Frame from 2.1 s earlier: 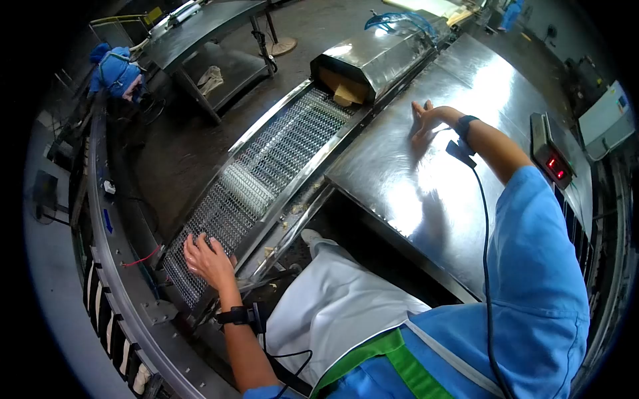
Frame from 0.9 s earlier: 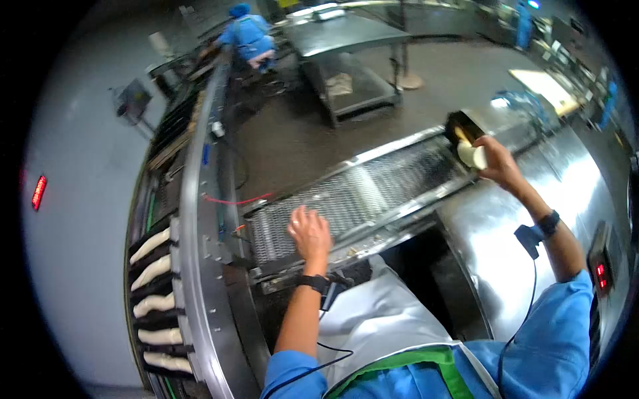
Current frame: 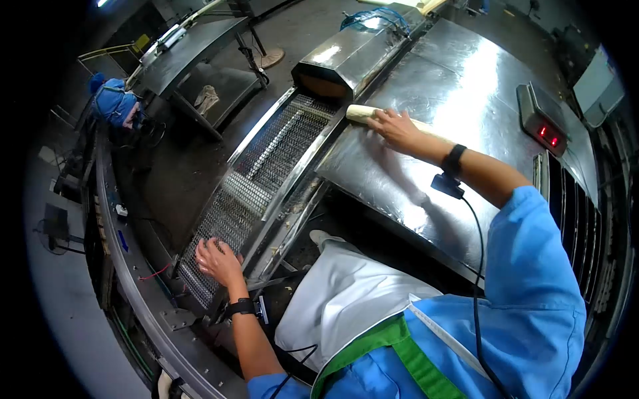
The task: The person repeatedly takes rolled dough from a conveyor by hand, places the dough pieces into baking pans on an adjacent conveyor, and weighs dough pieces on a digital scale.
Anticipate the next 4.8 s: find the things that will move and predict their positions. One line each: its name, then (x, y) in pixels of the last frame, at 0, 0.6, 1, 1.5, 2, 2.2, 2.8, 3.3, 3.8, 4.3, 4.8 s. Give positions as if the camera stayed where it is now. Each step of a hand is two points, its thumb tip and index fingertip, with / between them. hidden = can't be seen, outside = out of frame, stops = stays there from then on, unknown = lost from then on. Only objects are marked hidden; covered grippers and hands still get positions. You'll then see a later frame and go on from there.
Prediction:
rolled dough log: (407, 125) (448, 120) (454, 126) (447, 114) (451, 116) (442, 119) (404, 156) (376, 208) (152, 364) (183, 393) (183, 393)
rolled dough log: hidden (310, 106) (310, 106) (299, 109) (279, 134) (251, 159) (145, 382) (188, 394) outside stops
rolled dough log: hidden hidden hidden hidden hidden hidden hidden (280, 195) (272, 200) (266, 203) (261, 206)
black five-slot baking pan: hidden hidden hidden hidden (135, 312) (135, 312) (135, 312) (135, 312) (174, 339) (176, 340) (169, 332)
left hand: (220, 245)/(214, 243) (221, 243)/(216, 241) (221, 243)/(215, 241) (293, 163)/(286, 147) (288, 148)/(274, 134) (253, 152)/(263, 152) (137, 378)/(137, 370) (184, 380)/(187, 379) (203, 380)/(205, 380) (207, 383)/(208, 384) (194, 371)/(194, 373)
right hand: (388, 134)/(370, 121) (460, 116)/(462, 115) (468, 142)/(461, 118) (461, 126)/(459, 107) (480, 150)/(479, 131) (457, 142)/(456, 122) (336, 191)/(333, 167) (296, 228)/(294, 207) (146, 354)/(141, 338) (191, 305)/(176, 305) (260, 222)/(250, 213)

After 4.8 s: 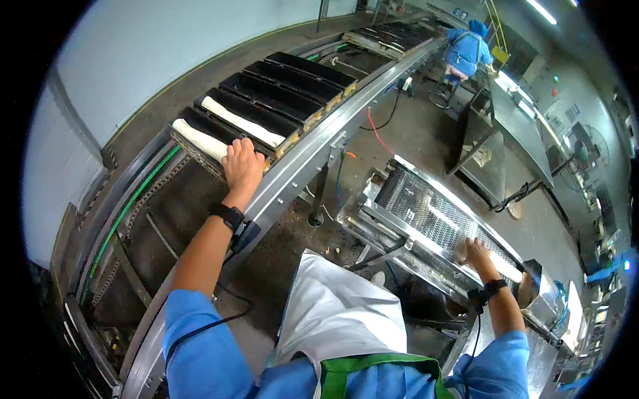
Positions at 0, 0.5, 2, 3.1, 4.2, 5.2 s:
rolled dough log: (497, 263) (482, 117) (187, 148) stops
rolled dough log: hidden hidden (544, 198) (221, 128) stops
rolled dough log: hidden hidden hidden (520, 280) (504, 156) (300, 87)
black five-slot baking pan: (266, 108) (268, 100) (263, 106) (237, 132) (189, 174) (222, 127)
left hand: (255, 152)/(249, 150) (280, 147)/(278, 136) (269, 163)/(266, 146) (212, 200)/(211, 183) (153, 257)/(148, 245) (287, 138)/(280, 130)
right hand: (463, 254)/(467, 242) (537, 88)/(534, 82) (573, 159)/(571, 157) (481, 272)/(485, 254) (567, 139)/(561, 131) (492, 246)/(490, 244)

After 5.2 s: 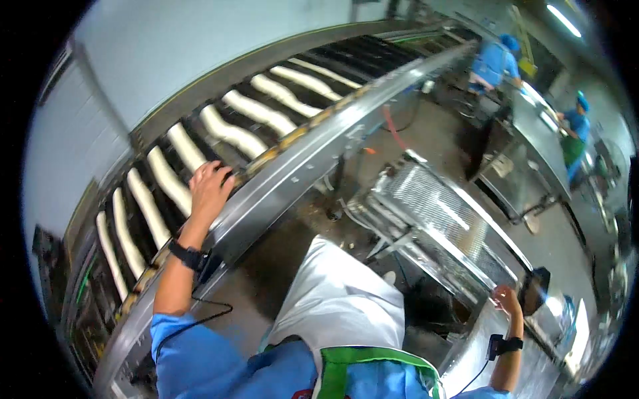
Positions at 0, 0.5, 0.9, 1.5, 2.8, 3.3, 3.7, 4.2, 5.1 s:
rolled dough log: hidden (535, 280) (535, 278) (516, 157) (300, 104) stops
rolled dough log: hidden hidden hidden hidden (531, 247) (520, 200) (501, 150) (324, 95) (313, 101)
black five-slot baking pan: (364, 56) (364, 56) (364, 56) (364, 56) (367, 95) (364, 93) (344, 88) (328, 89) (336, 96)
left hand: (231, 180)/(227, 170) (287, 145)/(283, 130) (257, 171)/(249, 151) (249, 175)/(244, 159) (346, 114)/(342, 108) (338, 125)/(343, 115) (336, 126)/(337, 116) (332, 122)/(333, 110) (333, 126)/(337, 117)
right hand: (494, 295)/(493, 292) (511, 288)/(522, 270) (521, 278)/(523, 265) (547, 134)/(546, 133) (509, 248)/(514, 239) (515, 241)/(518, 238) (533, 131)/(534, 132) (365, 95)/(363, 96) (501, 252)/(502, 251)

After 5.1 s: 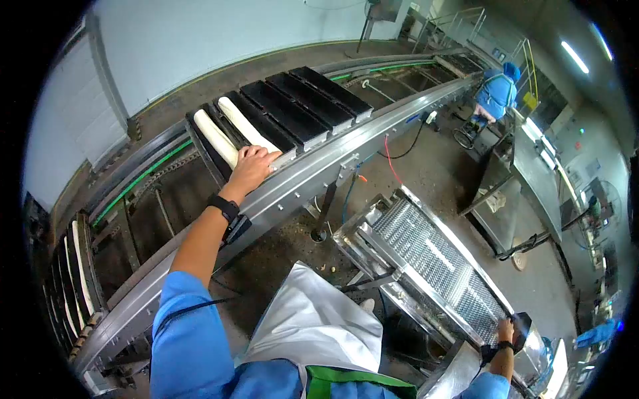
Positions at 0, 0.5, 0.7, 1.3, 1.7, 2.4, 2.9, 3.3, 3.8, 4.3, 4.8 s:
rolled dough log: hidden hidden (526, 303) (296, 99) (283, 112) stops
rolled dough log: hidden hidden hidden hidden hidden hidden (508, 332) (536, 273) (327, 89) (209, 149) (209, 149)
black five-slot baking pan: (278, 118) (280, 116) (280, 115) (274, 114) (280, 115) (288, 107) (283, 115) (277, 116) (270, 112) (272, 120) (257, 125)
left hand: (271, 169)/(279, 153) (271, 169)/(278, 153) (272, 170)/(281, 153) (268, 169)/(275, 153) (264, 170)/(273, 155) (266, 161)/(271, 144) (262, 171)/(272, 154) (258, 173)/(267, 156) (250, 172)/(260, 155) (256, 179)/(264, 153) (264, 185)/(270, 163)
right hand: (499, 324)/(500, 322) (504, 321)/(509, 318) (551, 277)/(554, 275) (396, 110)/(402, 87) (440, 281)/(447, 264) (489, 328)/(494, 317) (496, 333)/(500, 328) (572, 255)/(571, 252) (448, 94)/(445, 82) (455, 288)/(459, 277) (490, 338)/(494, 335)

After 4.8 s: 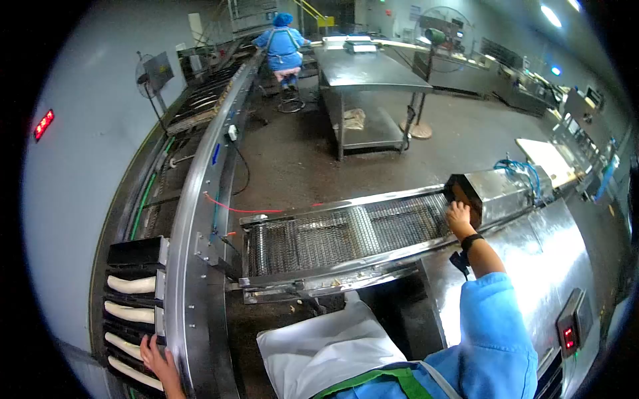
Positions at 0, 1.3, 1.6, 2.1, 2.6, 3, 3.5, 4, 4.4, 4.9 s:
rolled dough log: hidden (132, 240) (137, 331) (137, 331) (137, 331) hidden hidden hidden hidden hidden
black five-slot baking pan: (135, 314) (148, 380) (148, 380) (148, 380) (148, 380) (148, 380) hidden hidden hidden hidden
left hand: (164, 353)/(152, 339) (177, 374)/(168, 367) (173, 368)/(164, 362) (175, 311)/(168, 306) (178, 240)/(173, 236) (185, 209)/(180, 203) (180, 212)/(174, 210) (185, 211)/(178, 207) (185, 214)/(180, 207) (341, 163)/(343, 152)
right hand: (449, 218)/(450, 211) (119, 285)/(113, 265) (193, 362)/(183, 356) (352, 223)/(353, 221) (422, 201)/(425, 203) (429, 182)/(424, 186) (435, 177)/(431, 184) (426, 196)/(429, 183) (434, 202)/(437, 195) (432, 199)/(443, 181)

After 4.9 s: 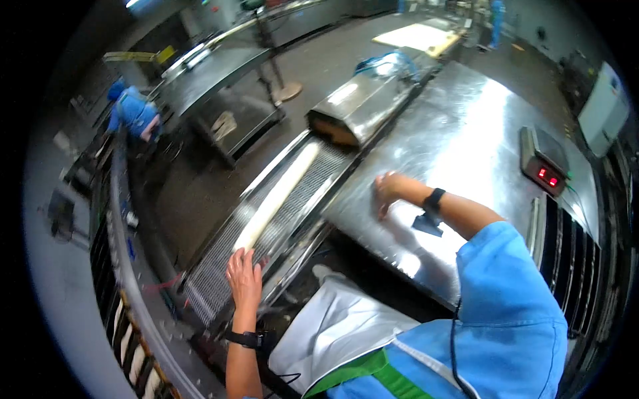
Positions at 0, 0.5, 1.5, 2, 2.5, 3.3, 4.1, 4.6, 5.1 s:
rolled dough log: (277, 198) (260, 213) (98, 311) (132, 335) (143, 347) stops
rolled dough log: hidden (322, 148) (322, 148) (282, 171) (215, 189) (136, 326) stops
rolled dough log: hidden hidden hidden hidden hidden (222, 218) (227, 195) (94, 267) (122, 308)
black five-slot baking pan: (100, 262) (100, 262) (100, 262) (100, 262) (129, 322) (130, 318) (124, 302) (125, 315) (125, 311)
left hand: (258, 270)/(250, 255) (240, 248)/(227, 235) (92, 322)/(92, 312) (131, 325)/(133, 326) (144, 328)/(148, 332) (150, 330)/(153, 334) (144, 319)/(145, 321) (144, 323)/(146, 327) (147, 328)/(148, 330)
right hand: (386, 218)/(381, 181) (384, 220)/(381, 174) (388, 213)/(389, 187) (265, 207)/(241, 198) (177, 203)/(171, 191) (164, 272)/(155, 264) (238, 174)/(236, 170) (88, 222)/(86, 218) (168, 249)/(165, 243)

